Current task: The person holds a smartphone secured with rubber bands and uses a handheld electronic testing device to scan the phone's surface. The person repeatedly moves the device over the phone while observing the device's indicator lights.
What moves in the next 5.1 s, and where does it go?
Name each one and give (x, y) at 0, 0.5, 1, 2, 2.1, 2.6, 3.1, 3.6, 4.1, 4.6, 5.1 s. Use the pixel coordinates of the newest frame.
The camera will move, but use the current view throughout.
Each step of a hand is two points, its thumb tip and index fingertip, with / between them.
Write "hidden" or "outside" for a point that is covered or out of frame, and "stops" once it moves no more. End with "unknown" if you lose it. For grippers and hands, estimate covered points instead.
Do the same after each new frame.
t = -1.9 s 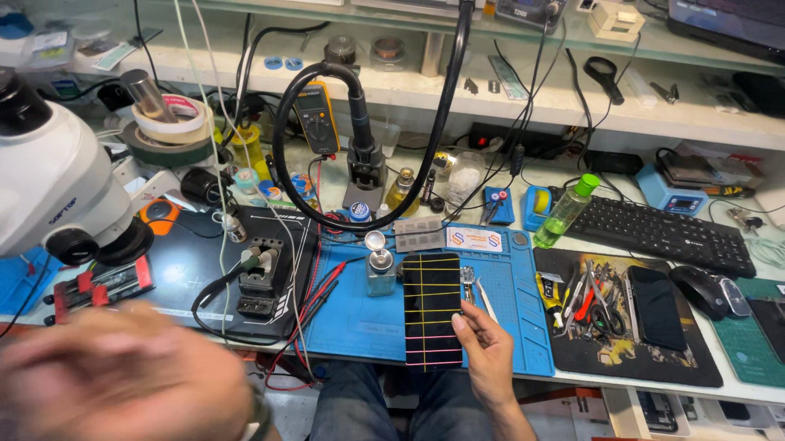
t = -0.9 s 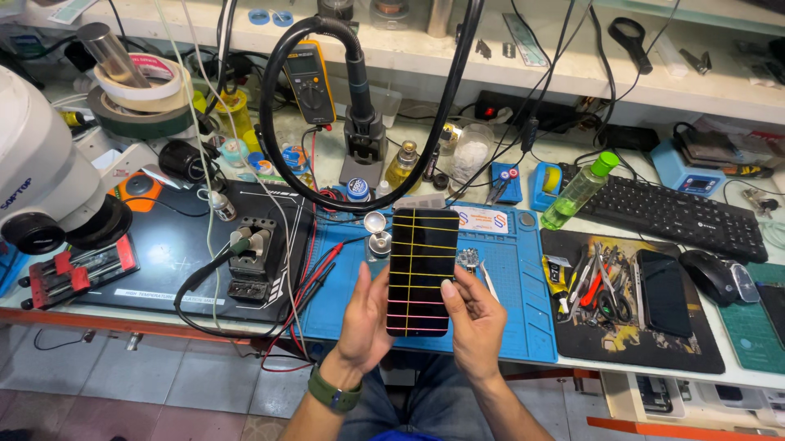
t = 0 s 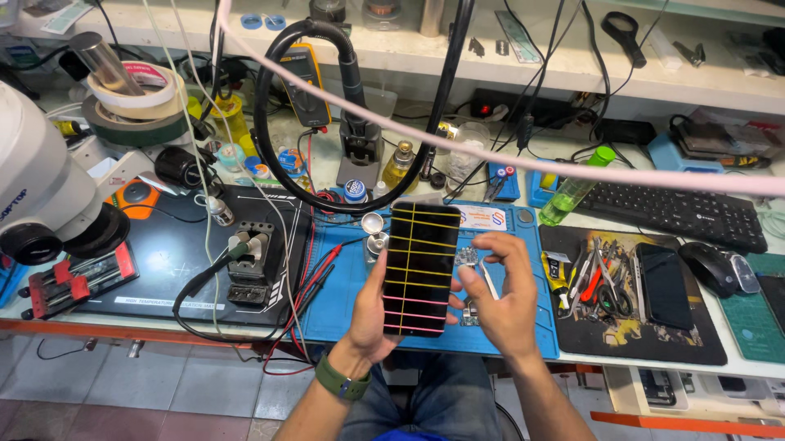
black smartphone wrapped in rubber bands: (420, 269) (433, 303) (432, 303) (418, 269) (412, 259) (417, 262) (446, 290) (442, 284) (430, 272) stops
left hand: (383, 252)/(445, 259) (394, 276)/(463, 291) (392, 277)/(462, 291) (373, 256)/(448, 261) (367, 250)/(442, 252) (371, 249)/(444, 251) (427, 261)/(478, 294) (439, 263)/(429, 211) (421, 247)/(412, 216) (423, 246)/(415, 217) (419, 250)/(411, 212)
right hand: (462, 271)/(474, 243) (469, 245)/(442, 231) (464, 243)/(438, 237) (453, 283)/(480, 197) (421, 343)/(488, 233) (423, 339)/(473, 268) (492, 254)/(480, 218) (470, 237)/(460, 225) (477, 248)/(472, 218) (478, 241)/(473, 222) (472, 242)/(468, 226)

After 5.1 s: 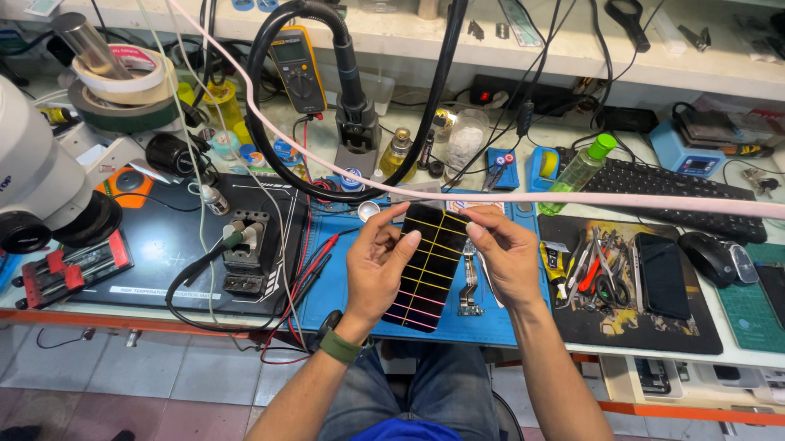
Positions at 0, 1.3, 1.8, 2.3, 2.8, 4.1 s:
black smartphone wrapped in rubber bands: (426, 267) (434, 249) (438, 252) (432, 250) (422, 256) (437, 282)
left hand: (415, 240)/(407, 202) (442, 269)/(449, 237) (447, 279)/(458, 239) (455, 281)/(462, 244) (454, 287)/(468, 246) (428, 253)/(430, 222)
right hand: (469, 231)/(465, 215) (468, 243)/(472, 233) (477, 262)/(481, 257) (480, 267)/(484, 257) (489, 272)/(492, 261) (503, 257)/(515, 223)

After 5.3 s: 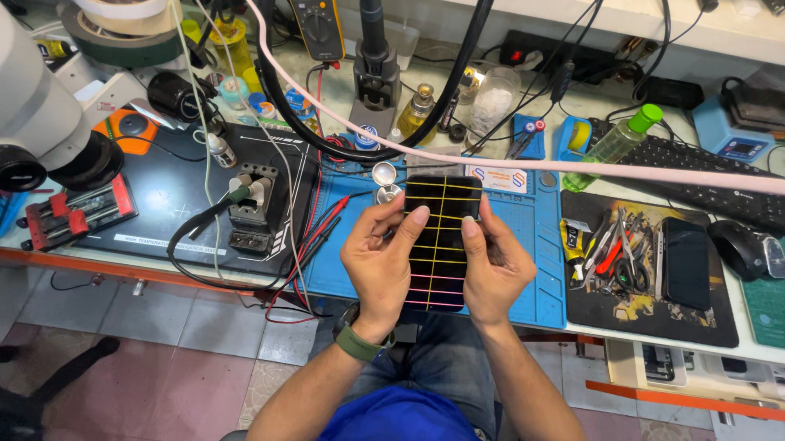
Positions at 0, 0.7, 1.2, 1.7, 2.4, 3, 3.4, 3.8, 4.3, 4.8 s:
black smartphone wrapped in rubber bands: (438, 243) (426, 231) (420, 230) (422, 232) (423, 231) (419, 234) (420, 239) (430, 237) (416, 244) (406, 264)
left hand: (421, 214)/(404, 191) (408, 238)/(384, 200) (401, 238)/(383, 209) (407, 241)/(386, 208) (402, 242)/(385, 220) (399, 245)/(381, 211) (399, 247)/(381, 209) (374, 230)/(382, 197) (412, 219)/(419, 196) (417, 241)/(404, 211)
right hand: (467, 225)/(483, 200) (460, 242)/(481, 215) (447, 247)/(459, 223) (455, 248)/(468, 210) (449, 255)/(466, 223) (447, 259)/(457, 228) (444, 261)/(472, 213) (455, 252)/(487, 208) (444, 260)/(471, 225) (430, 218)/(425, 198)

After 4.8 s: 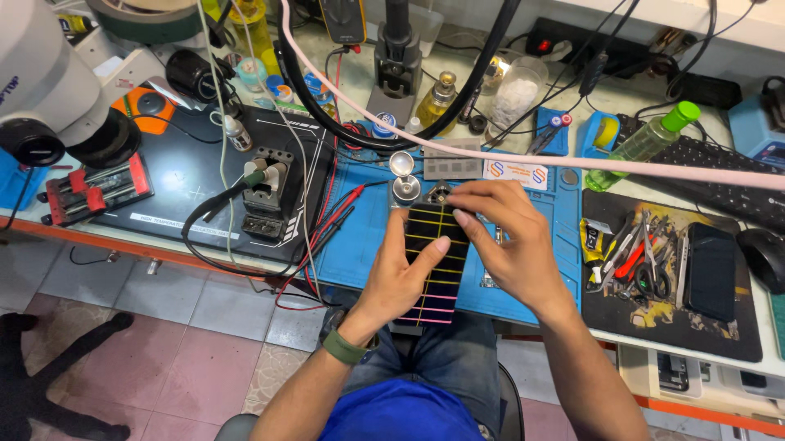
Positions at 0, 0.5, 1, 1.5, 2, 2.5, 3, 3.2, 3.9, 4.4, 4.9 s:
black smartphone wrapped in rubber bands: (432, 263) (438, 286) (444, 321) (444, 339) (427, 327) (431, 347) (440, 379) (445, 323) (428, 309) (428, 271) (460, 364)
yellow rubber band: hidden hidden (477, 265) (486, 304) (459, 282) (474, 315) (490, 353) (486, 285) (516, 216) (528, 219) (537, 222)
left hand: (443, 240)/(430, 209) (456, 263)/(447, 233) (458, 285)/(470, 270) (460, 319)/(471, 296) (430, 293)/(470, 272) (451, 338)/(479, 291) (470, 369)/(467, 336) (464, 313)/(444, 287) (448, 279)/(427, 263) (431, 245)/(409, 233) (476, 342)/(470, 255)
right hand: (459, 219)/(455, 198) (463, 235)/(454, 210) (490, 260)/(477, 250) (494, 306)/(494, 293) (471, 297)/(469, 279) (484, 302)/(491, 296) (481, 310)/(479, 300) (509, 293)/(508, 275) (521, 213)/(519, 212) (519, 220)/(529, 209) (483, 291)/(468, 284)

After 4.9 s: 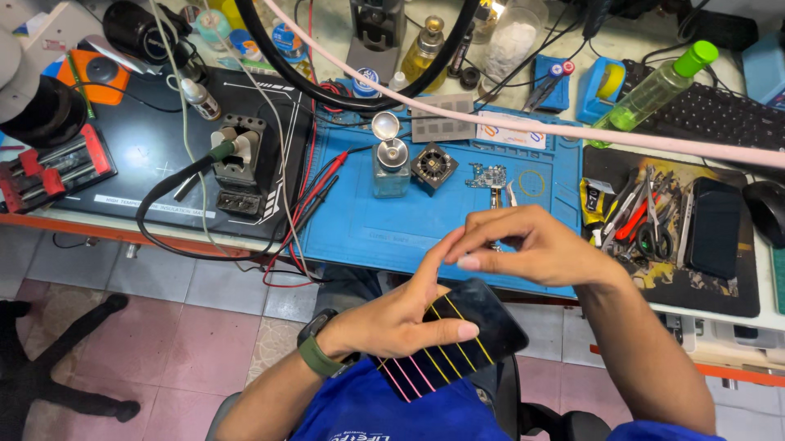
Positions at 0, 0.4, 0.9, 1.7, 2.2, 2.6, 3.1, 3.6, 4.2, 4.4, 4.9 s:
black smartphone wrapped in rubber bands: (449, 339) (445, 305) (433, 353) (427, 347) (424, 344) (430, 339) (424, 339) (400, 266) (432, 289) (435, 294) (413, 242)
yellow rubber band: (531, 183) (531, 183) (531, 183) (531, 183) (531, 183) (531, 183) (531, 183) (529, 178) (471, 213) (462, 226) (457, 243)
left hand: (465, 317)/(457, 223) (465, 304)/(450, 210) (465, 334)/(481, 244) (471, 349)/(492, 284) (469, 351)/(476, 284) (465, 346)/(488, 292) (457, 325)/(471, 285) (406, 223)/(389, 214) (453, 253)/(461, 213) (459, 261)/(460, 216) (415, 201)/(416, 185)
right hand: (471, 263)/(456, 255) (496, 266)/(483, 242) (461, 328)/(452, 313) (477, 336)/(461, 313) (495, 310)/(497, 288) (517, 330)/(520, 312) (528, 267)/(527, 251) (531, 192)/(534, 186) (480, 220)/(480, 212) (479, 228)/(475, 216) (486, 299)/(499, 280)

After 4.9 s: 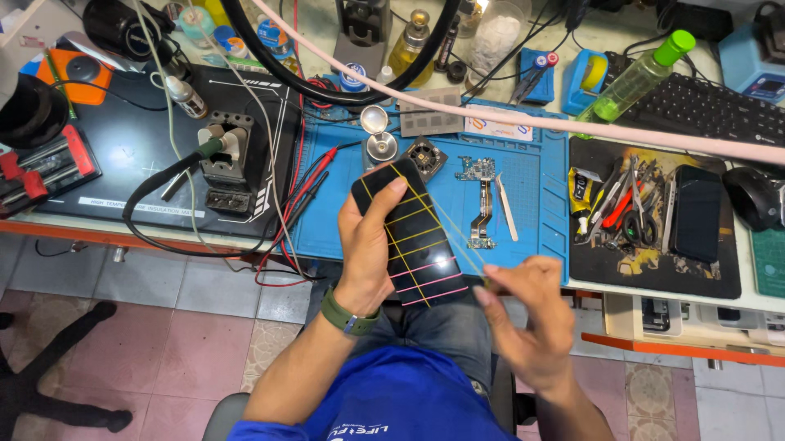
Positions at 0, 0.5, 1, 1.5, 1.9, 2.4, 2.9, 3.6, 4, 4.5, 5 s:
black smartphone wrapped in rubber bands: (408, 233) (413, 234) (426, 265) (432, 272) (434, 270) (446, 233) (438, 251) (426, 251) (422, 250) (425, 251) (442, 242)
yellow rubber band: (451, 233) (428, 227) (442, 261) (448, 272) (450, 270) (462, 232) (455, 251) (442, 253) (435, 251) (439, 253) (456, 245)
left hand: (409, 193)/(409, 178) (398, 186)/(405, 167) (399, 204)/(432, 193) (430, 212)/(447, 206) (422, 205)/(437, 199) (416, 222)/(387, 188) (428, 250)/(408, 192) (419, 252)/(413, 200) (397, 242)/(389, 209) (405, 241)/(400, 197) (424, 227)/(413, 191)
right hand: (480, 286)/(492, 266) (477, 294)/(490, 290) (473, 254)/(461, 225) (481, 229)/(487, 216) (477, 234)/(485, 219) (461, 246)/(465, 210) (456, 260)/(472, 217) (444, 260)/(453, 226) (436, 259)/(444, 222) (438, 262)/(444, 225) (457, 251)/(464, 212)

